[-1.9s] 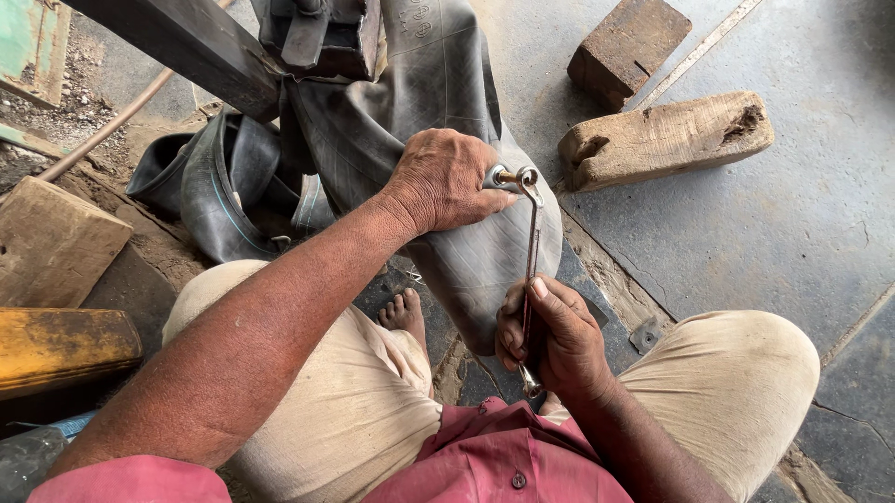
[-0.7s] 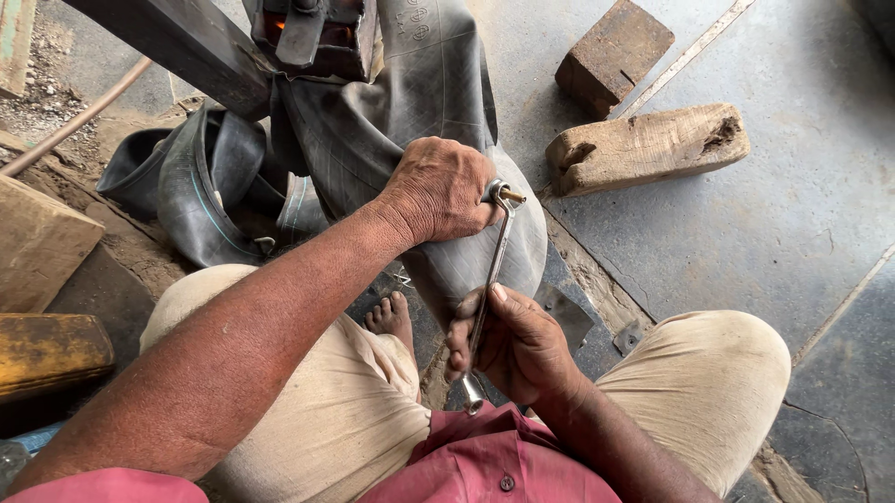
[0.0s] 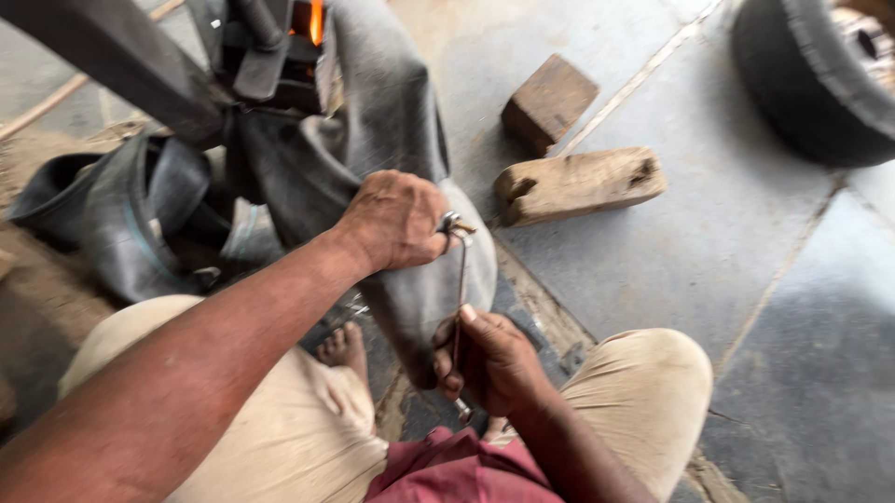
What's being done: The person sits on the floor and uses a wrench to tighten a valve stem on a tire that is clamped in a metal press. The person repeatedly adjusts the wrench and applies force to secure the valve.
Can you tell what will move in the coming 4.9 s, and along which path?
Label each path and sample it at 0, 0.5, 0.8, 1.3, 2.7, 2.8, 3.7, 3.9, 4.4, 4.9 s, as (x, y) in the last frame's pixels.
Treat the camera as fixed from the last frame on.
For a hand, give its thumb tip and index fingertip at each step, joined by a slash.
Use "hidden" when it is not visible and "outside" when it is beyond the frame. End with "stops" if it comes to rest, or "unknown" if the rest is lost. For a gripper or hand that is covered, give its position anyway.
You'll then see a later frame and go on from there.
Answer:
metal ring wrench: (459, 319) (454, 322) (452, 323) (458, 319) (505, 148) (500, 149) (497, 142) (489, 131) (528, 171) (525, 184)
left hand: (447, 234)/(419, 232) (444, 237)/(415, 236) (444, 240)/(415, 234) (445, 243)/(417, 235) (428, 249)/(414, 235) (423, 246)/(411, 237) (426, 245)/(417, 239) (424, 248)/(417, 242) stops
right hand: (471, 306)/(444, 334) (464, 307)/(435, 340) (463, 308)/(433, 340) (473, 304)/(450, 326) (491, 190)/(500, 166) (490, 193)/(500, 162) (501, 171)/(513, 114) (491, 172)/(491, 100) (522, 189)/(564, 142) (521, 195)/(548, 160)

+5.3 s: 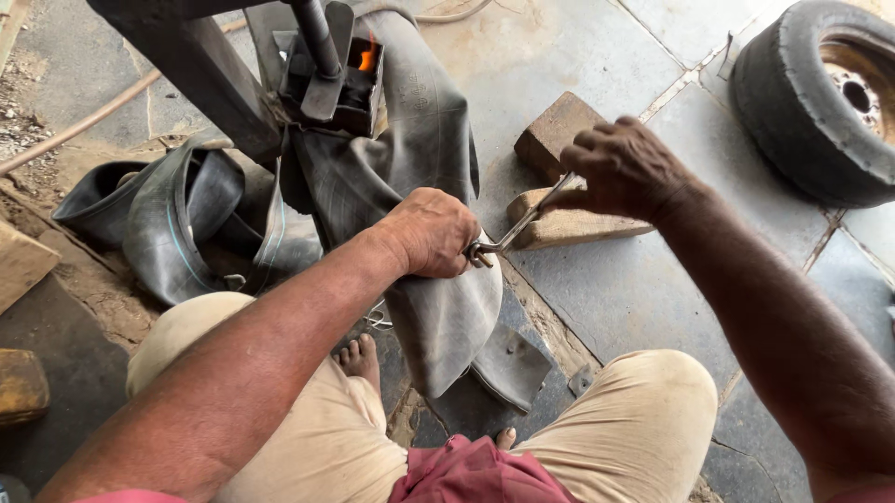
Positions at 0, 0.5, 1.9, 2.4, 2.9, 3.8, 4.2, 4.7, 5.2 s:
metal ring wrench: (547, 198) (544, 215) (548, 220) (535, 157) (521, 161) (545, 227) (543, 223) (534, 234) (595, 252)
left hand: (458, 256)/(454, 254) (483, 256)/(450, 245) (478, 244)/(454, 230) (472, 248)/(452, 232) (467, 251)/(459, 246) (465, 246)/(455, 235) (464, 244)/(455, 235) (473, 235)/(450, 230) (469, 246)/(447, 228)
right hand: (549, 209)/(580, 170) (547, 226)/(582, 199) (561, 223)/(589, 215) (530, 174)/(559, 119) (515, 161)/(540, 115) (555, 229)/(581, 221) (557, 228)/(585, 221) (555, 239)/(572, 242) (613, 245)/(595, 285)

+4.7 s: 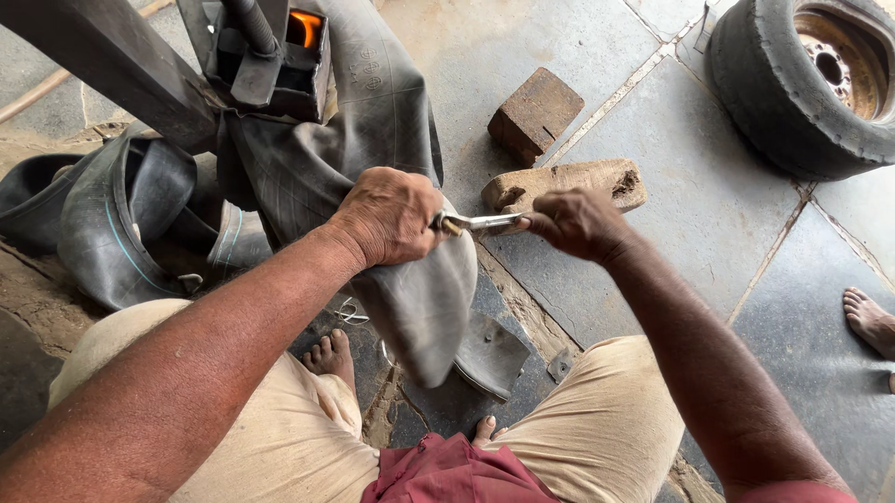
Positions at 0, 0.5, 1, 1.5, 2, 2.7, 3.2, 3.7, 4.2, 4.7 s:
metal ring wrench: (506, 219) (569, 237) (642, 256) (512, 269) (507, 272) (595, 256) (543, 261) (537, 263) (536, 262) (529, 262)
left hand: (440, 225)/(416, 220) (436, 237)/(412, 218) (441, 241)/(416, 215) (442, 246)/(417, 215) (441, 249)/(417, 216) (439, 250)/(416, 219) (436, 250)/(411, 218) (436, 249)/(410, 218) (432, 249)/(409, 217) (431, 256)/(409, 217)
right hand: (528, 225)/(546, 226) (586, 230)/(569, 272) (605, 261)/(590, 280) (497, 283)/(484, 294) (495, 283)/(483, 296) (592, 260)/(571, 259) (533, 264)/(514, 272) (529, 266)/(509, 272) (528, 267)/(507, 272) (520, 262)/(502, 269)

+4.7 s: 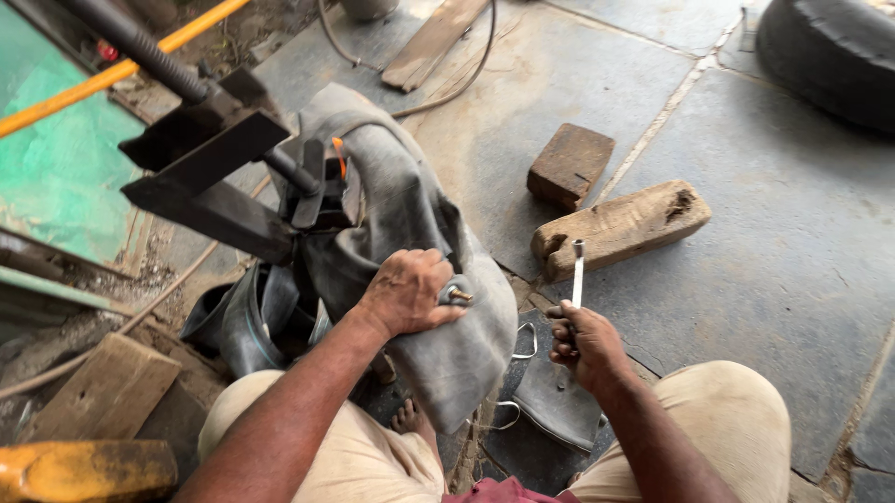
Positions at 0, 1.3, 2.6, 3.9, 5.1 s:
metal ring wrench: (576, 302) (617, 282) (558, 296) (556, 296) (532, 287)
large grey rubber inner tube with valve stem: (394, 243) (404, 268) (398, 252) (393, 259) (408, 267)
left hand: (461, 316)/(435, 288) (441, 462)/(416, 438) (448, 334)/(442, 311) (452, 337)/(442, 314) (462, 338)/(454, 319)
right hand: (566, 303)/(552, 314) (613, 286)/(587, 290) (556, 310)/(541, 315) (539, 315)/(526, 312) (516, 317)/(505, 310)

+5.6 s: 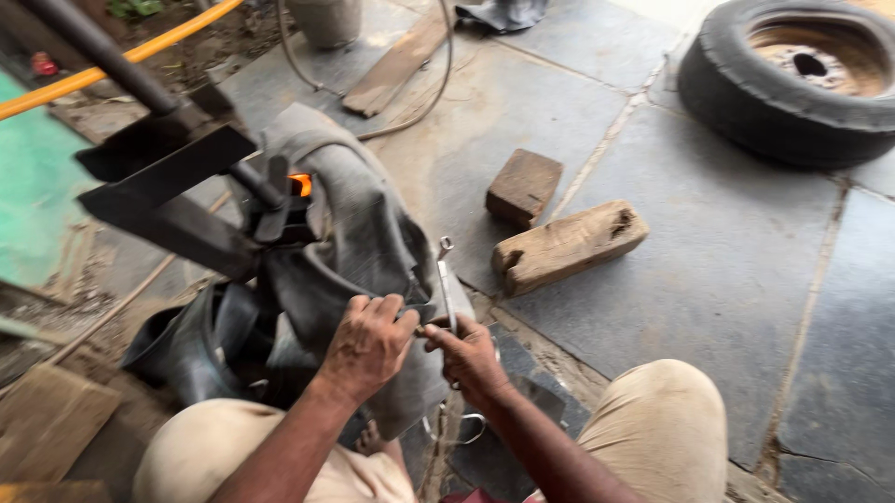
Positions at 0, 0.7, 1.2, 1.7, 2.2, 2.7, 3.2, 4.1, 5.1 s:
metal ring wrench: (450, 310) (444, 303) (440, 294) (440, 301) (442, 328) (438, 335) (439, 336) (528, 285) (474, 301)
left hand: (407, 331)/(407, 324) (411, 334)/(420, 309) (422, 350)/(403, 326) (420, 334)/(397, 323) stops
right hand: (432, 328)/(429, 327) (422, 330)/(428, 324) (421, 331)/(428, 324) (424, 324)/(425, 326) (440, 332)/(429, 342) (428, 346)/(428, 353) (428, 348)/(427, 354) (535, 284)/(513, 276) (475, 315)/(457, 299)

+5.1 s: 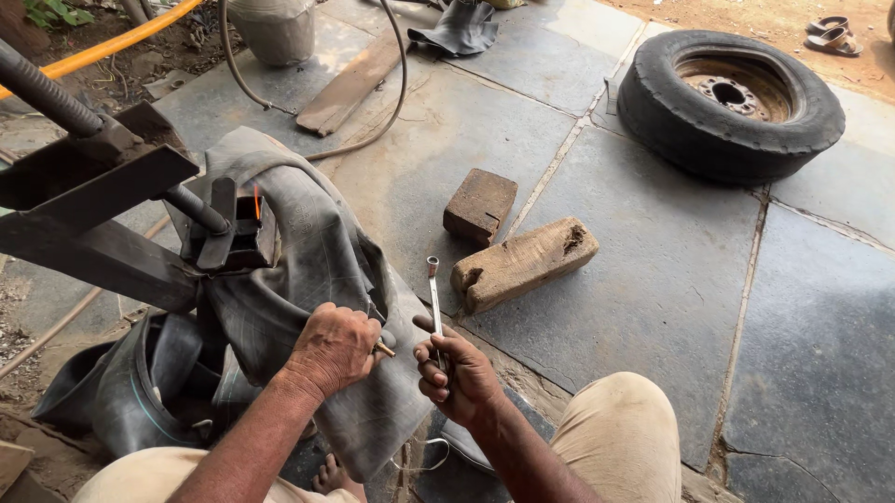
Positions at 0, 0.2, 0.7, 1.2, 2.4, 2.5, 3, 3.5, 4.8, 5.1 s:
metal ring wrench: (436, 321) (434, 325) (463, 317) (474, 295) (426, 341) (425, 334) (483, 286) (459, 287) (440, 326) (654, 317)
right hand: (437, 336)/(419, 320) (435, 337)/(416, 324) (473, 316)/(447, 309) (488, 310)/(458, 287) (430, 342)/(413, 346) (428, 342)/(414, 345) (473, 313)/(459, 296) (466, 326)/(453, 307) (448, 339)/(440, 338) (649, 339)/(643, 324)

